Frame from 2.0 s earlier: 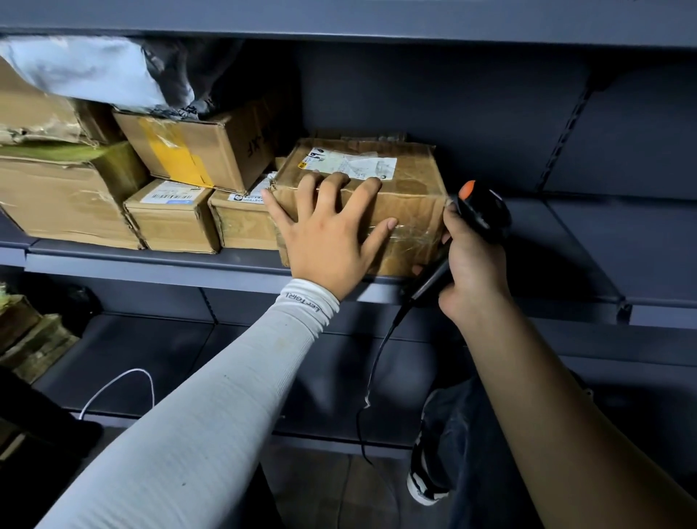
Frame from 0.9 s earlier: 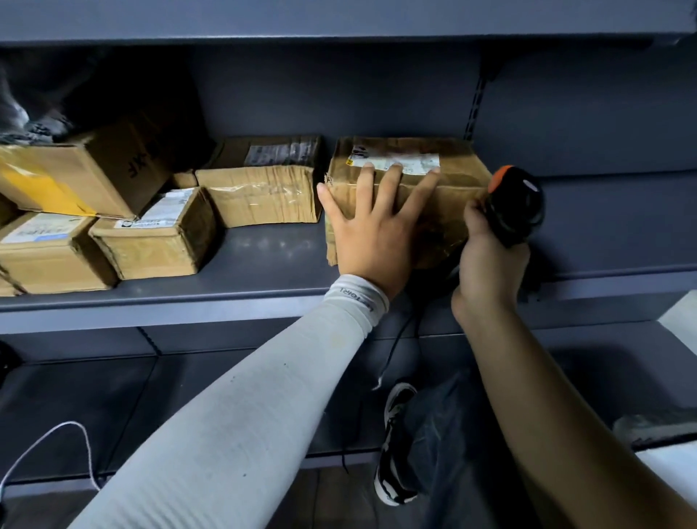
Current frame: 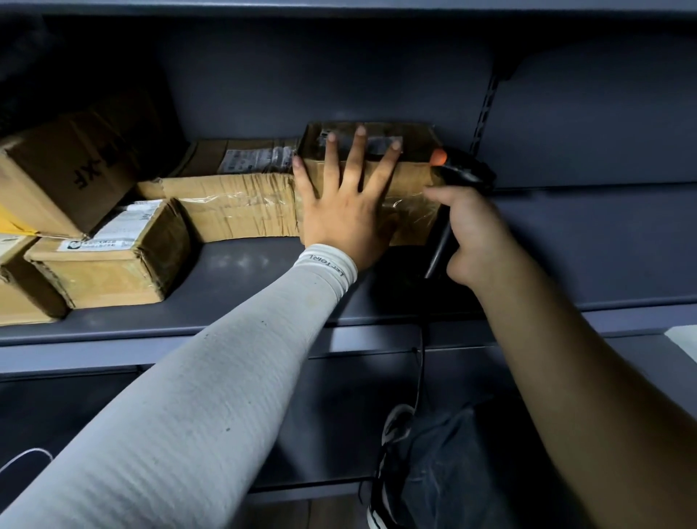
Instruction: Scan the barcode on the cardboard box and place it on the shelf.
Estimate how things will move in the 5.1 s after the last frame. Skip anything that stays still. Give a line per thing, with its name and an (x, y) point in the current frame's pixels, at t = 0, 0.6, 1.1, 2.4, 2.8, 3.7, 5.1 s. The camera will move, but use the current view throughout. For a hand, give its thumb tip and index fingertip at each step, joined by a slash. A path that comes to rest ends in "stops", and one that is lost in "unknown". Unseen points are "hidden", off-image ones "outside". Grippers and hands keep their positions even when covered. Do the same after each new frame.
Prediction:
black and orange barcode scanner: (460, 177) (376, 211) (123, 291) outside outside hidden (222, 448)
large brown box with clear tape: (370, 183) (255, 293) stops
left hand: (397, 220)/(389, 141) (319, 264)/(290, 197) (55, 358)/(7, 294) outside outside unknown
right hand: (414, 189)/(410, 189) (339, 248)/(354, 229) (116, 343)/(120, 344) outside outside unknown

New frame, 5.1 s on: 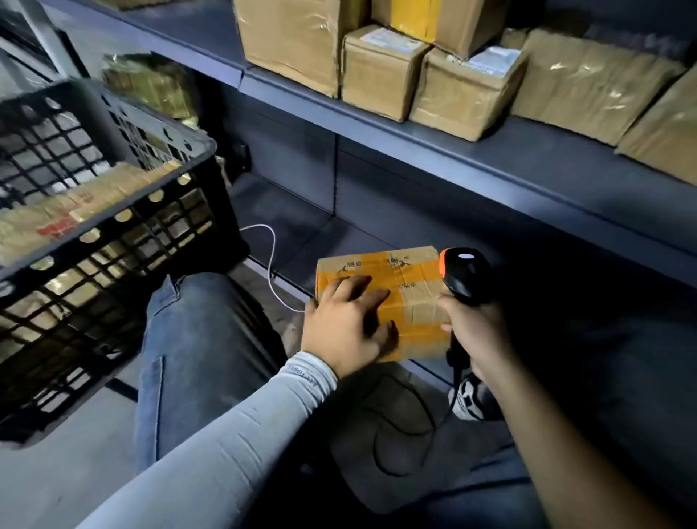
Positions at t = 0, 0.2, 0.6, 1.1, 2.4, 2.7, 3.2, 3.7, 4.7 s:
black and orange barcode scanner: (465, 276) (478, 285) (491, 292) (493, 290) (504, 291) (493, 293) (501, 285) (507, 290) (507, 286)
cardboard box with crossed orange tape: (387, 302) (393, 297) (402, 300) (399, 305) (399, 300) (393, 305) (396, 286) (401, 289) (404, 278)
left hand: (389, 324)/(384, 287) (392, 324)/(392, 298) (346, 268)/(337, 268) (321, 257)/(342, 271) (322, 258)/(335, 282) (333, 263)/(333, 283) (325, 262)/(341, 270) (346, 277)/(361, 256) (303, 253)/(324, 259)
right hand: (435, 294)/(441, 295) (440, 300)/(453, 299) (452, 325)/(458, 317) (462, 310)/(458, 311) (467, 322)/(474, 323) (467, 331)/(466, 329) (478, 290)/(454, 299) (480, 281)/(462, 293) (475, 289)/(468, 293)

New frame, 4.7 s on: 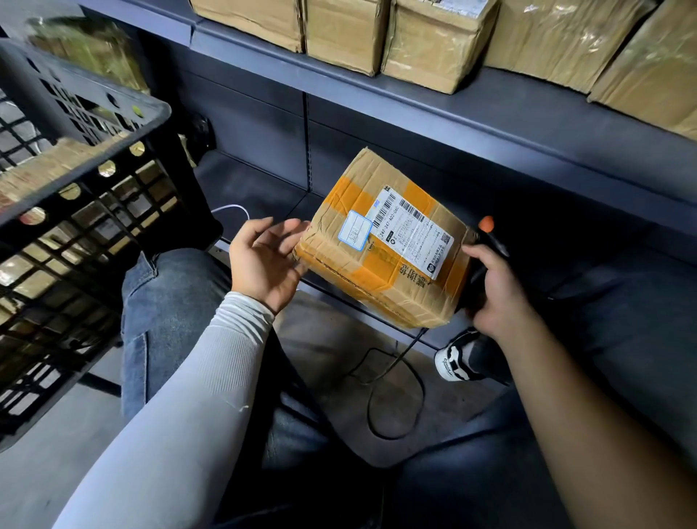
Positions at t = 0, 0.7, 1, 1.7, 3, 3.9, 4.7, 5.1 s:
black and orange barcode scanner: (488, 242) (468, 249) (459, 253) (410, 253) (434, 204) outside outside outside
cardboard box with crossed orange tape: (387, 240) (366, 229) (365, 232) (335, 243) (314, 185) outside outside outside
left hand: (279, 223)/(301, 228) (334, 230)/(281, 208) (336, 248)/(289, 204) (314, 248)/(274, 186) (242, 183)/(249, 169) (506, 150)/(454, 29) outside outside
right hand: (458, 248)/(450, 253) (432, 259)/(427, 257) (423, 269)/(424, 270) (388, 284)/(387, 285) (392, 235)/(385, 206) outside/(693, 73) outside (647, 21)/(678, 5)

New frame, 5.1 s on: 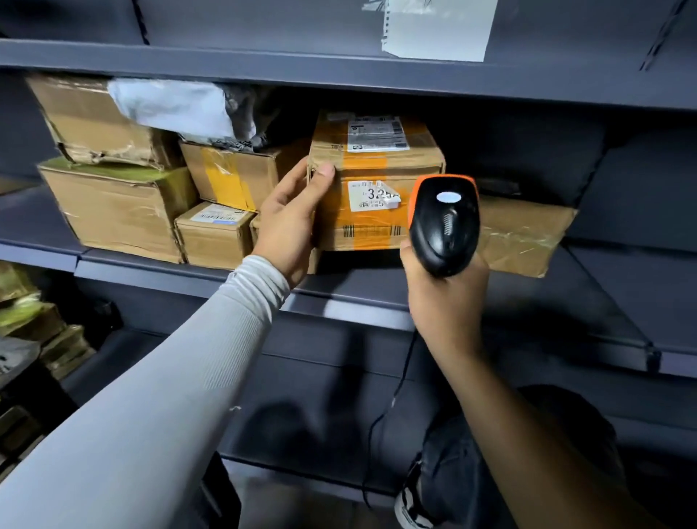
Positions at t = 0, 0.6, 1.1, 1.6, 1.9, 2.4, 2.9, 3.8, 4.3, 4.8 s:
black and orange barcode scanner: (443, 224) (405, 189) (405, 174) (456, 178) (459, 174) (434, 164) (421, 167) (408, 212) (321, 239) (96, 274)
cardboard box with crossed orange tape: (372, 180) (397, 155) (395, 139) (399, 154) (396, 154) (372, 147) (360, 149) (359, 154) stops
left hand: (332, 174)/(338, 170) (365, 144)/(365, 152) (365, 135)/(395, 149) (409, 160)/(426, 163) (391, 196)/(373, 164) (398, 211)/(392, 157) (389, 221)/(382, 159) (391, 244)/(382, 195) (270, 267)/(249, 217) outside
right hand: (402, 243)/(414, 234) (375, 228)/(380, 207) (383, 218)/(383, 190) (423, 206)/(427, 185) (426, 200)/(428, 193) (410, 197)/(408, 188) (399, 205)/(401, 199) (399, 246)/(399, 227) (320, 276)/(314, 253) (116, 310)/(102, 295)

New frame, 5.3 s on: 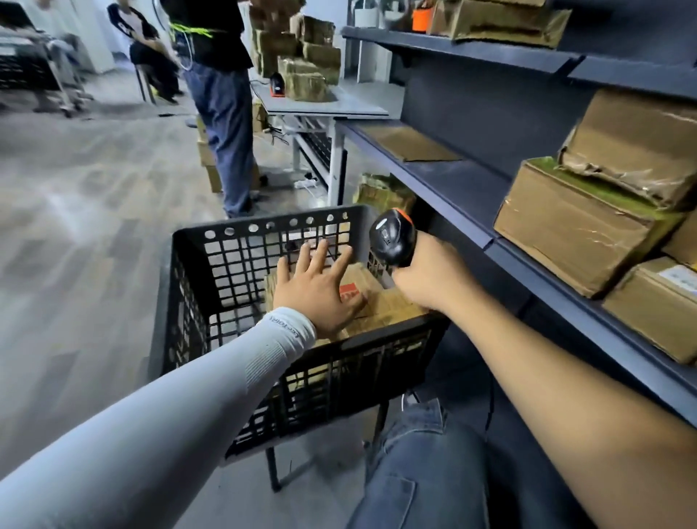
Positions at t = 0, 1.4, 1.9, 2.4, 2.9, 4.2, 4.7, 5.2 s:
black and orange barcode scanner: (393, 239) (402, 226) (568, 278) outside outside outside outside outside
small oblong cardboard box with white label: (390, 309) (366, 261) (492, 298) (610, 452) (615, 527) outside (602, 506) (570, 474)
left hand: (369, 288)/(349, 243) (351, 300)/(344, 222) (441, 332)/(465, 243) (531, 463)/(584, 394) outside/(589, 469) (569, 466)/(573, 477) (559, 471)/(545, 448) (541, 449)/(518, 428)
right hand: (400, 271)/(396, 256) (408, 258)/(410, 260) (558, 324)/(572, 322) outside/(696, 518) outside outside outside outside

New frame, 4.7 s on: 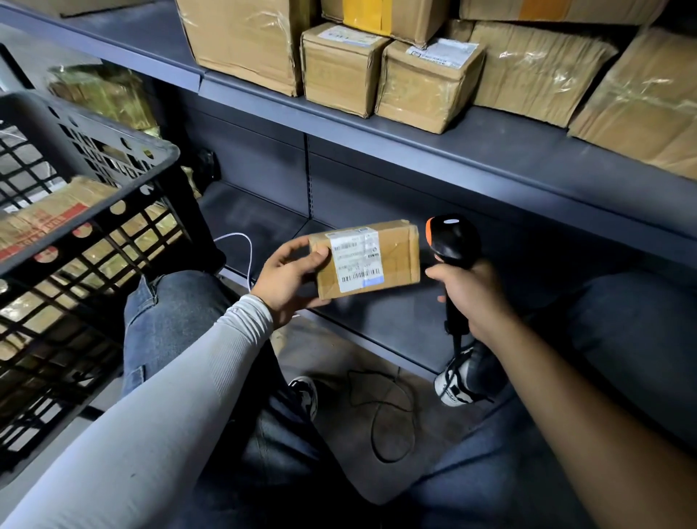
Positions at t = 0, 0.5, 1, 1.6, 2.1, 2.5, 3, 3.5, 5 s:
black and orange barcode scanner: (452, 242) (404, 277) (400, 282) (418, 244) (451, 198) (554, 130) (623, 151) (623, 130) (593, 122)
small oblong cardboard box with white label: (365, 259) (345, 253) (344, 255) (343, 217) (362, 158) (446, 108) (536, 123) (540, 109) (524, 93)
left hand: (327, 253)/(321, 245) (315, 247)/(303, 245) (314, 249)/(301, 246) (295, 213)/(293, 216) (321, 148)/(311, 142) (361, 117)/(376, 108) (479, 103)/(474, 101) (495, 155)/(480, 87) (511, 156)/(499, 97)
right hand: (429, 272)/(431, 266) (388, 314)/(384, 303) (386, 319)/(384, 316) (392, 277)/(405, 275) (416, 231)/(426, 221) (495, 169)/(508, 152) (571, 181)/(572, 174) (567, 162)/(573, 165) (539, 158)/(545, 151)

